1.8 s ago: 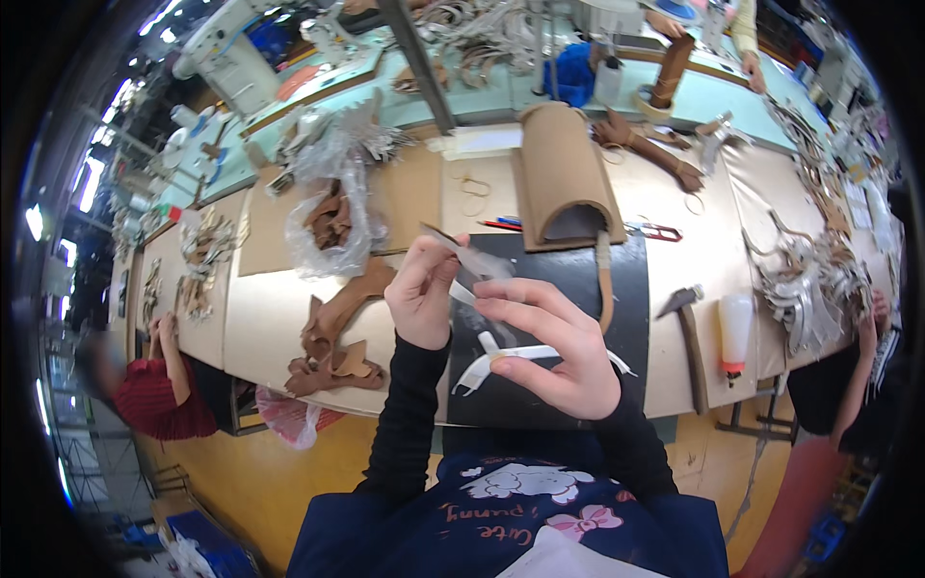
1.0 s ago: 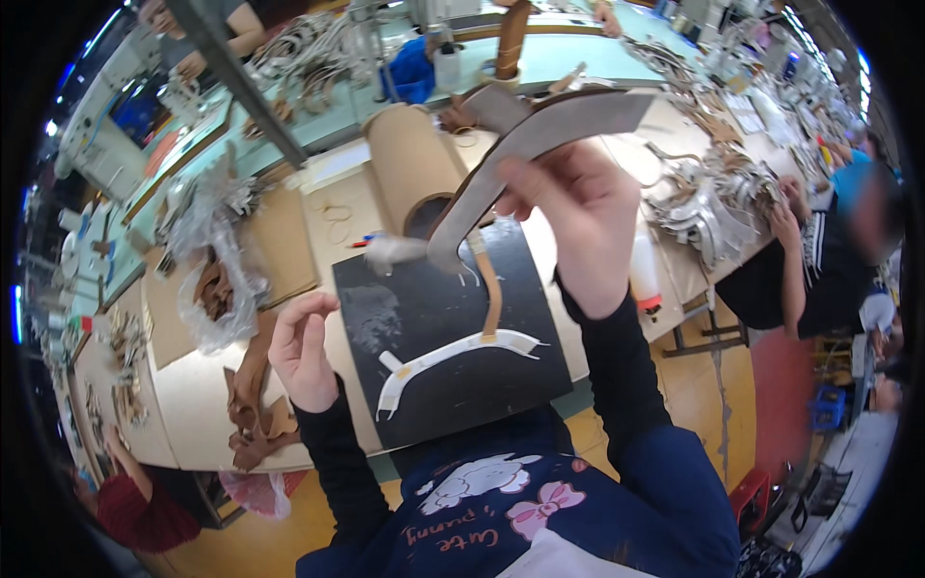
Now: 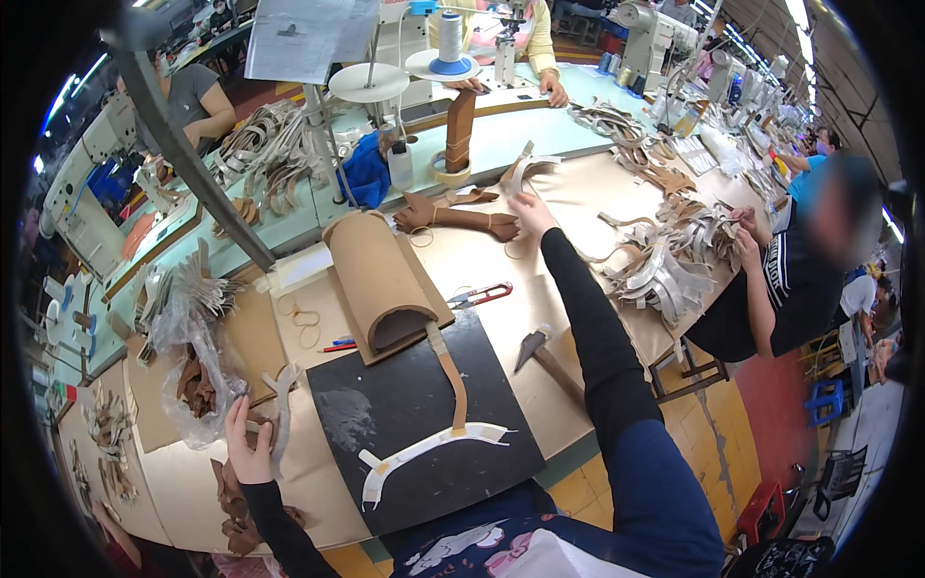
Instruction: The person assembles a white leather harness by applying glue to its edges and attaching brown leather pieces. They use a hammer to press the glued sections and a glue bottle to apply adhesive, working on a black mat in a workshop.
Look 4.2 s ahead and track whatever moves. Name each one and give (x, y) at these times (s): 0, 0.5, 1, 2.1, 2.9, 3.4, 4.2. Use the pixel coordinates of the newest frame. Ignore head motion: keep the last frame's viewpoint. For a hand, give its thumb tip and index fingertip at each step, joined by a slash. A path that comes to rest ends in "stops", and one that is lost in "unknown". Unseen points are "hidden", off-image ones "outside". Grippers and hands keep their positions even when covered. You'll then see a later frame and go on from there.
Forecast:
silver and brown leather sandal strap with buckle: (282, 412) (311, 418) stops
silver and brown leather sandal strap: (517, 173) (404, 367) (383, 414) (386, 422) (384, 418) (392, 415) (394, 412)
hammer with wooden handle: (554, 368) (554, 368) (554, 368) (554, 368) (554, 368) (554, 368) (463, 408)
left hand: (263, 429)/(246, 399) (382, 392)/(395, 377) (341, 441)/(330, 437) (361, 439)/(324, 420) (378, 453)/(381, 422) (388, 453)/(391, 417) (388, 450)/(390, 413)
right hand: (506, 196)/(512, 187) (414, 446)/(396, 404) (465, 421)/(452, 410) (428, 396)/(445, 394) (433, 419)/(395, 411) (451, 416)/(414, 408) (472, 429)/(459, 401)

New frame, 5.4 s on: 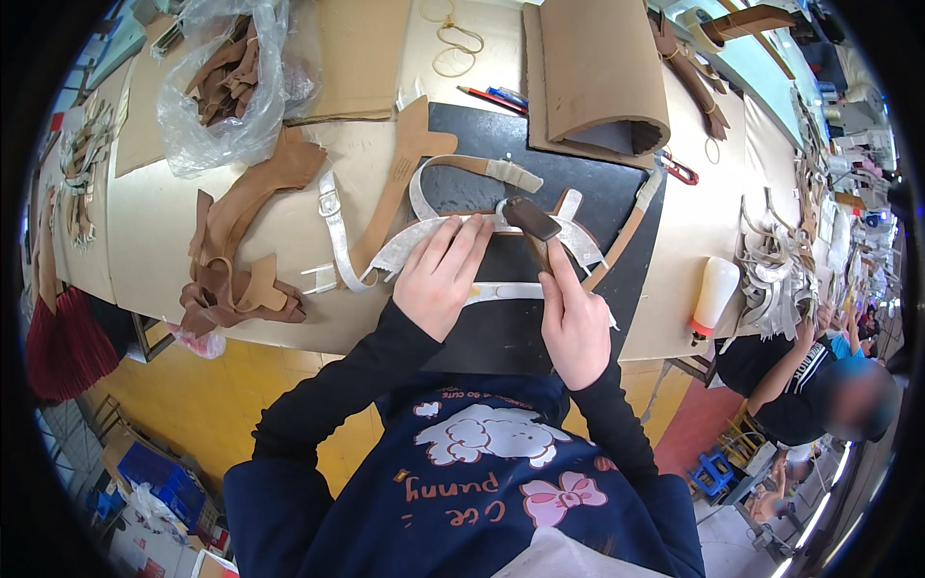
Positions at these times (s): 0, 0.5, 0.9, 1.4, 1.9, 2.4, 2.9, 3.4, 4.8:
silver and brown leather sandal strap: (493, 223) (505, 223) (510, 224) (501, 223) (493, 225) (488, 224) (480, 224) (461, 226) (498, 224)
hammer with wooden handle: (545, 246) (570, 245) (582, 248) (568, 247) (537, 245) (530, 238) (539, 245) (502, 248) (574, 272)
left hand: (464, 269)/(486, 222) (470, 262)/(500, 219) (470, 266)/(497, 221) (467, 269)/(486, 223) (459, 267)/(482, 224) (455, 272)/(477, 227) (441, 266)/(459, 233) (439, 268)/(452, 236) (445, 253)/(479, 229)
right hand: (544, 279)/(551, 232) (566, 279)/(577, 237) (567, 281)/(577, 236) (550, 278)/(560, 233) (536, 274)/(544, 226) (536, 275)/(541, 224) (535, 280)/(542, 229) (512, 279)/(515, 224) (563, 302)/(572, 260)

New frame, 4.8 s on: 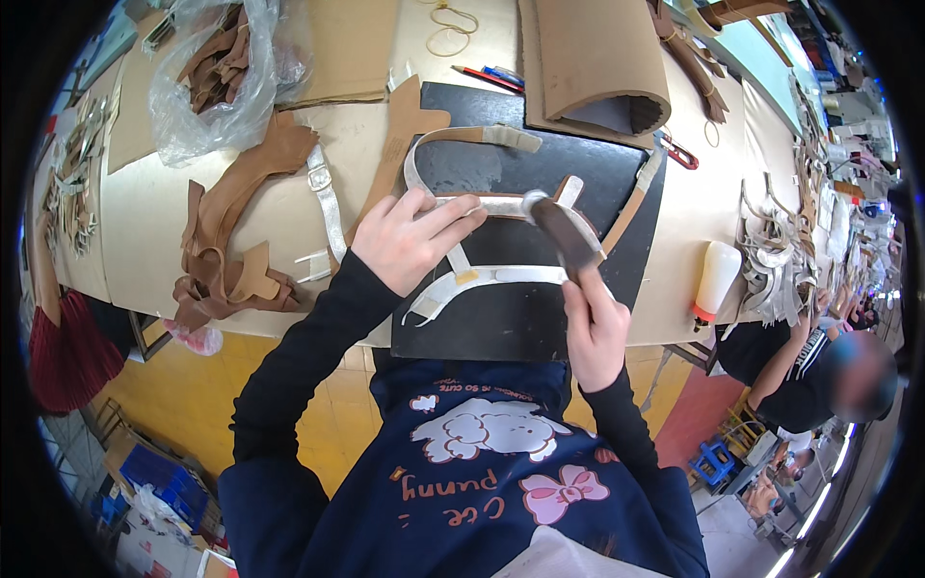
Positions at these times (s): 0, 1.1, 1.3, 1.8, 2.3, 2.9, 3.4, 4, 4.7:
silver and brown leather sandal strap: (496, 205) (503, 210) (503, 210) (482, 203) (463, 204) (492, 204) (483, 203) (494, 202) (537, 213)
hammer with wooden handle: (575, 253) (597, 269) (588, 278) (552, 254) (512, 243) (493, 244) (542, 245) (561, 248) (677, 261)
left hand: (441, 237)/(476, 211) (437, 239)/(474, 213) (437, 232)/(473, 209) (433, 226)/(462, 207) (421, 224)/(442, 211) (427, 212)/(420, 200) (440, 237)/(460, 213) (436, 234)/(467, 210) (513, 227)/(518, 203)
right hand: (564, 285)/(572, 241) (590, 310)/(598, 271) (590, 307)/(600, 267) (540, 285)/(546, 237) (528, 282)/(521, 235) (509, 278)/(504, 228) (538, 275)/(540, 226) (557, 283)/(568, 235) (655, 279)/(677, 252)

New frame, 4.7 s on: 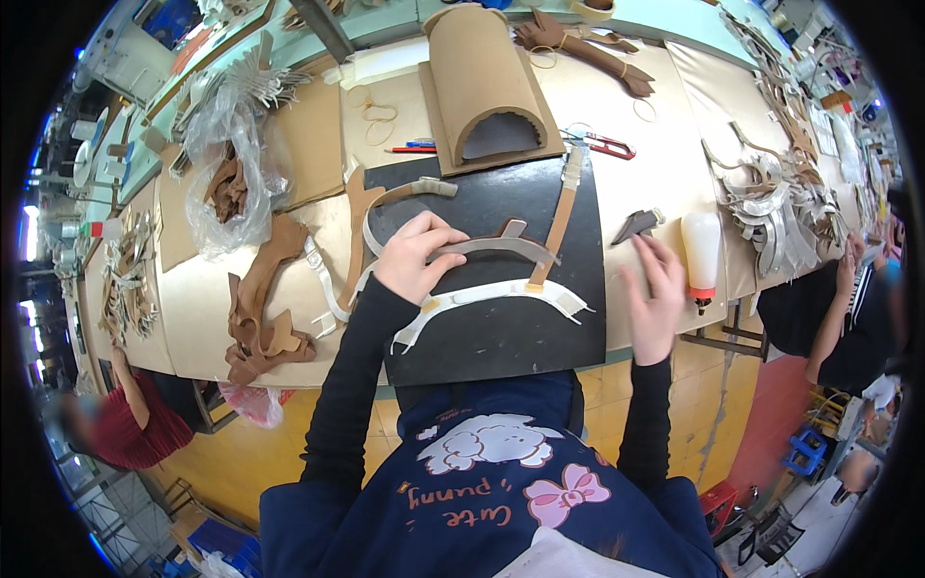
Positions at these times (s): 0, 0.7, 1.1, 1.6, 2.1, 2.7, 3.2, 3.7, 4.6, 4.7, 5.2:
silver and brown leather sandal strap: (480, 244) (494, 259) (425, 166) (490, 262) (476, 269) (461, 252) (466, 257) (417, 271) (416, 270) (416, 268) (429, 273)
hammer with wooden handle: (642, 246) (654, 268) stops
left hand: (462, 261)/(462, 241) (470, 271)/(474, 247) (440, 210)/(442, 174) (447, 286)/(498, 241) (439, 290)/(491, 254) (417, 253)/(447, 236) (429, 268)/(452, 240) (411, 288)/(401, 234) (410, 283)/(414, 248) (410, 279)/(413, 245) (402, 274)/(404, 242)
right hand: (621, 270)/(635, 237) (530, 268)/(535, 268) (584, 222)/(526, 204) (524, 262)/(496, 253) (504, 262)/(477, 266) (491, 261)/(466, 259) (489, 280)/(472, 280) (460, 292)/(459, 259) (461, 279)/(462, 265) (460, 277)/(462, 264) (473, 274)/(476, 265)

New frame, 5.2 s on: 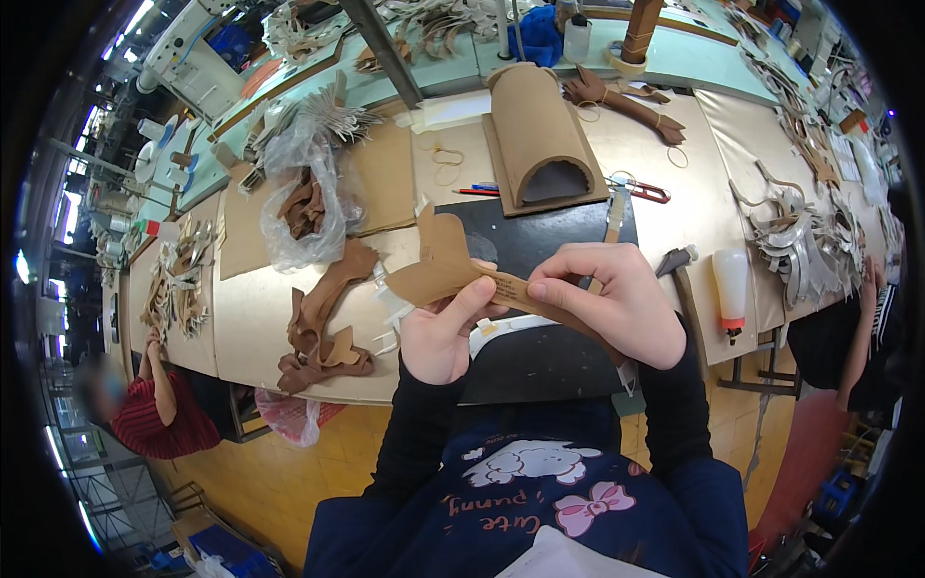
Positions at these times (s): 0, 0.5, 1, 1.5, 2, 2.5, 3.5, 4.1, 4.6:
silver and brown leather sandal strap: (499, 288) (498, 288) (487, 299) (484, 305) (482, 318) (479, 315) (510, 264) (504, 259) (511, 272)
left hand: (476, 287)/(478, 262) (502, 311)/(485, 264) (509, 322)/(477, 279) (480, 309)/(476, 286) (463, 314)/(476, 299) (470, 324)/(465, 293) (505, 259)/(505, 222) (454, 295)/(445, 241) (423, 292)/(447, 262)
right hand: (536, 287)/(538, 282) (536, 300)/(534, 279) (519, 318)/(517, 284) (521, 316)/(519, 276) (532, 320)/(522, 291) (528, 323)/(518, 289) (559, 278)/(557, 268) (542, 279)/(551, 260) (573, 274)/(573, 256)

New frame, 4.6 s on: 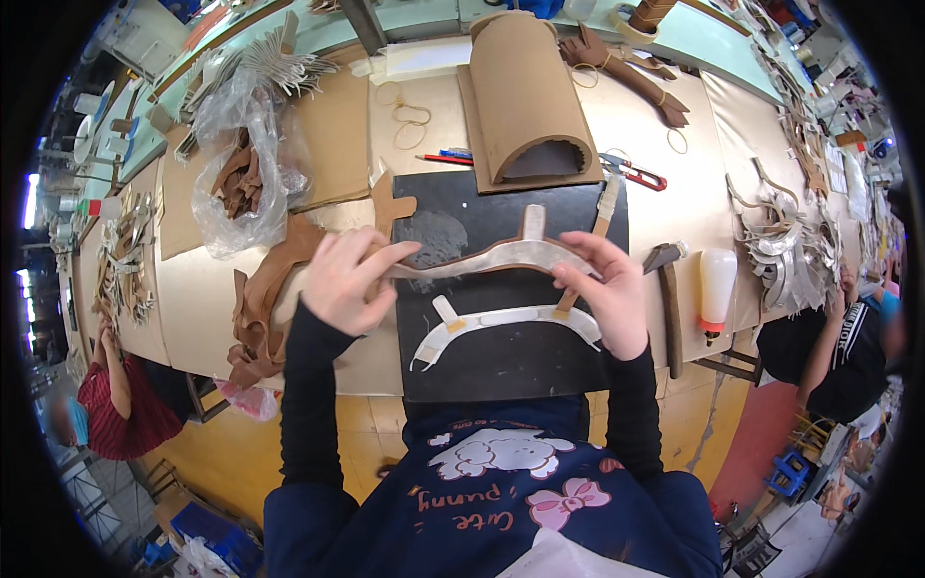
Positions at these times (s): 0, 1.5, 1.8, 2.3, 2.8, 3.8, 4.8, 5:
silver and brown leather sandal strap: (484, 262) (464, 264) (460, 267) (473, 272) (467, 270) (465, 274) (485, 261) (487, 247)
left hand: (380, 282)/(408, 248) (501, 290)/(496, 298) (490, 291)/(488, 301) (447, 280)/(449, 291) (488, 284)/(470, 263) (477, 266)/(471, 262) (446, 259)/(447, 253) (459, 258)/(460, 255)
right hand: (555, 268)/(556, 245) (525, 281)/(528, 281) (515, 283)/(518, 286) (531, 278)/(533, 276) (498, 269)/(496, 262) (499, 257)/(502, 251) (533, 245)/(537, 239) (538, 248)/(549, 223)

